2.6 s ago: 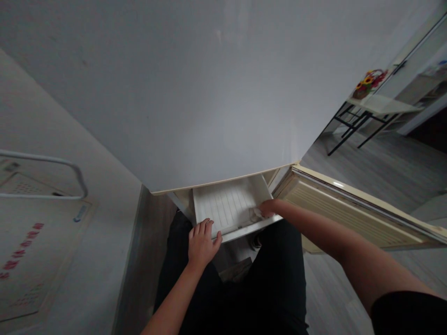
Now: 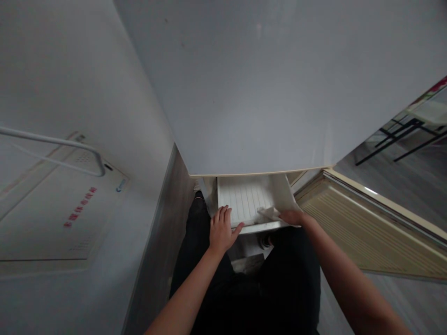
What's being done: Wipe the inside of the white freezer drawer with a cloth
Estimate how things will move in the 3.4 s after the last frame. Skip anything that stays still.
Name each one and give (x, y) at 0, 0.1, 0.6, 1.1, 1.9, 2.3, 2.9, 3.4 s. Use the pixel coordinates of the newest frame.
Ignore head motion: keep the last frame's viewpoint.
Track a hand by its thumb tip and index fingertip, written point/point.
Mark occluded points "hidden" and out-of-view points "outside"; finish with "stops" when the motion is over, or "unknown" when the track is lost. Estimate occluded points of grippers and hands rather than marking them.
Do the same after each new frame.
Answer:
white cloth: (270, 215) (270, 212) (238, 226) (302, 217) (292, 215) (244, 227) (244, 217) (288, 217)
left hand: (242, 222)/(232, 209) (241, 222)/(232, 209) (226, 226)/(228, 221) (227, 223)/(230, 220) (236, 243)/(237, 225) (242, 255)/(241, 241) (234, 236)/(235, 225) (253, 237)/(252, 221)
right hand: (279, 217)/(281, 222) (279, 217)/(280, 223) (234, 241)/(231, 229) (295, 215)/(295, 207) (284, 222)/(286, 213) (246, 241)/(245, 223) (242, 227)/(241, 209) (280, 223)/(289, 213)

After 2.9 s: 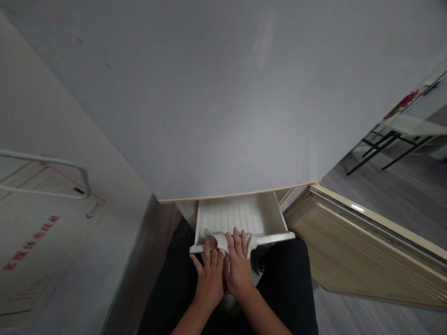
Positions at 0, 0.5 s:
white cloth: (229, 243) (280, 239)
left hand: (220, 267)/(222, 253) (242, 266)/(241, 246)
right hand: (227, 255)/(226, 234) (271, 248)/(281, 235)

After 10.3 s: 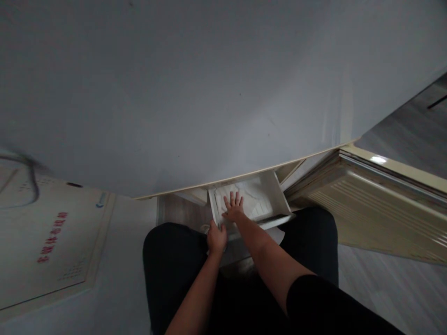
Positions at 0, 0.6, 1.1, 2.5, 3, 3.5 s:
white cloth: (239, 201) (238, 203) (237, 194) hidden hidden (279, 187)
right hand: (222, 215)/(225, 197) (222, 219)/(223, 202) (236, 205)/(236, 186) unknown

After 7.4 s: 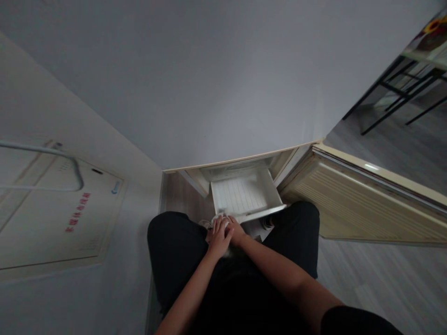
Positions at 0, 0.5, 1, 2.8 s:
left hand: (230, 231)/(228, 220) (235, 226)/(232, 215) (234, 223)/(230, 213) (240, 217)/(232, 205)

